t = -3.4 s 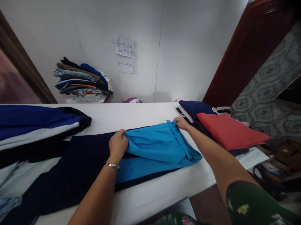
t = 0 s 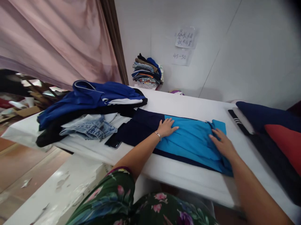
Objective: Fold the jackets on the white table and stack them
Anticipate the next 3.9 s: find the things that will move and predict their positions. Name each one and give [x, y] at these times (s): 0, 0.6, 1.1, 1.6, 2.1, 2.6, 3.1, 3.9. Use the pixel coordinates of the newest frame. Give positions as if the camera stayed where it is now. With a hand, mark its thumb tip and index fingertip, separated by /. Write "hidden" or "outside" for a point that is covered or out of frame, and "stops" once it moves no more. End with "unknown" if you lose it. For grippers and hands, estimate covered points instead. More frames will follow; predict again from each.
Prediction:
navy and turquoise jacket: [176, 139] [183, 142] [197, 145] [204, 145] [204, 145] [189, 143] [179, 142] [176, 141]
left hand: [179, 128]/[175, 121] [180, 140]/[178, 130] [185, 150]/[187, 138] [157, 128]/[153, 123] [158, 119]/[154, 121] [151, 122]/[151, 119] [180, 139]/[182, 128] [181, 145]/[183, 132]
right hand: [210, 136]/[211, 131] [232, 139]/[230, 135] [246, 146]/[247, 141] [185, 142]/[184, 132] [185, 142]/[184, 133] [176, 143]/[177, 132] [175, 143]/[176, 131] [237, 127]/[237, 122]

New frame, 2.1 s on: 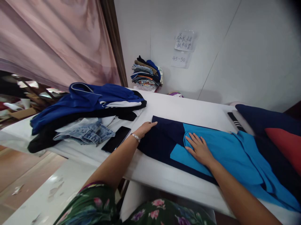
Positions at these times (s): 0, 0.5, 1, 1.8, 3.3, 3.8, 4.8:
navy and turquoise jacket: [205, 150] [190, 148] [179, 146] [176, 144] [179, 142] [179, 141] [185, 141]
left hand: [157, 122]/[154, 125] [150, 125]/[150, 123] [181, 143]/[182, 132] [181, 149]/[183, 136] stops
right hand: [186, 146]/[184, 137] [176, 147]/[177, 136] [175, 147]/[175, 134] [238, 130]/[237, 125] [229, 134]/[231, 139] [225, 132]/[231, 139] [230, 133]/[229, 131]

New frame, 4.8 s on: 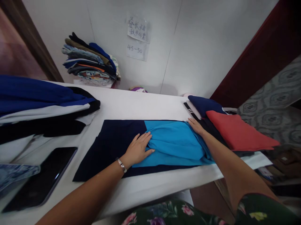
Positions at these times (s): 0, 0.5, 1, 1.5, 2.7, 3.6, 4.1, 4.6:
navy and turquoise jacket: [148, 146] [148, 146] [148, 146] [148, 146] [171, 149] [195, 143] [191, 143] [189, 144]
left hand: [154, 150]/[153, 136] [154, 149]/[152, 135] [153, 149]/[152, 135] [131, 134]/[130, 127] [140, 119]/[137, 115] [215, 117]/[209, 115] [205, 147]/[206, 138] [198, 135]/[197, 137]
right hand: [188, 121]/[187, 120] [203, 144]/[201, 137] [184, 140]/[182, 131] [155, 143]/[154, 132] [152, 145]/[149, 134] unknown

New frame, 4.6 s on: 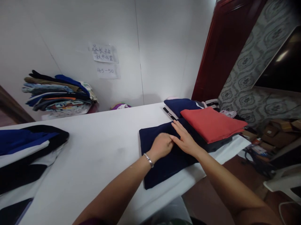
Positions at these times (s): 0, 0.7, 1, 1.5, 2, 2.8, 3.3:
navy and turquoise jacket: [167, 152] [169, 151] [147, 150] [138, 156] [146, 156] [144, 155] [135, 157]
left hand: [173, 140]/[174, 142] [149, 133]/[148, 137] [129, 128]/[127, 129] [123, 151]/[118, 142] [133, 161]/[135, 152] unknown
right hand: [172, 137]/[170, 124] [184, 139]/[185, 132] [168, 138]/[168, 129] [157, 133]/[159, 132] [157, 133]/[158, 136] [150, 134]/[153, 129] [149, 163]/[150, 148]

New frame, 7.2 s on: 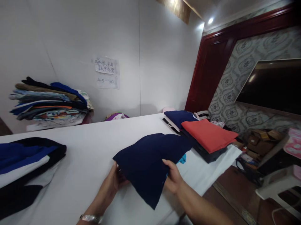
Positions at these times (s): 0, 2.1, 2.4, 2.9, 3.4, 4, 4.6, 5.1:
navy and turquoise jacket: [150, 162] [182, 113] [185, 115] stops
royal blue jacket with white lining: [21, 159] [21, 159] [21, 159] [21, 159] [21, 159] hidden outside [62, 195]
left hand: [118, 161]/[128, 162] [128, 166]/[129, 168] [129, 166]/[130, 168] [129, 167]/[130, 169] [129, 171]/[133, 172] [42, 178]/[42, 170] unknown
right hand: [161, 161]/[157, 165] [184, 115]/[190, 110] [178, 120]/[181, 117] [178, 124]/[178, 122] [169, 141]/[169, 142] [152, 175]/[145, 172] stops

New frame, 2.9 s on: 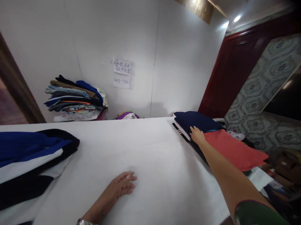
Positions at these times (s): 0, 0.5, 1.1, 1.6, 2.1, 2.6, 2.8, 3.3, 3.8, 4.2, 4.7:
royal blue jacket with white lining: [26, 150] [26, 150] outside outside [62, 196] [118, 178] [121, 179] [129, 180] [130, 178] [130, 171] [140, 163]
left hand: [132, 174]/[134, 174] [132, 179]/[136, 179] [53, 171]/[55, 163] unknown
right hand: [189, 132]/[189, 129] [177, 150]/[178, 150] [155, 184]/[149, 180] [155, 184]/[148, 179] [152, 185]/[147, 180] [172, 156]/[167, 156] [163, 162]/[163, 155] [173, 161]/[173, 154] [173, 160]/[172, 155] [165, 165]/[163, 154] [179, 155]/[180, 155]

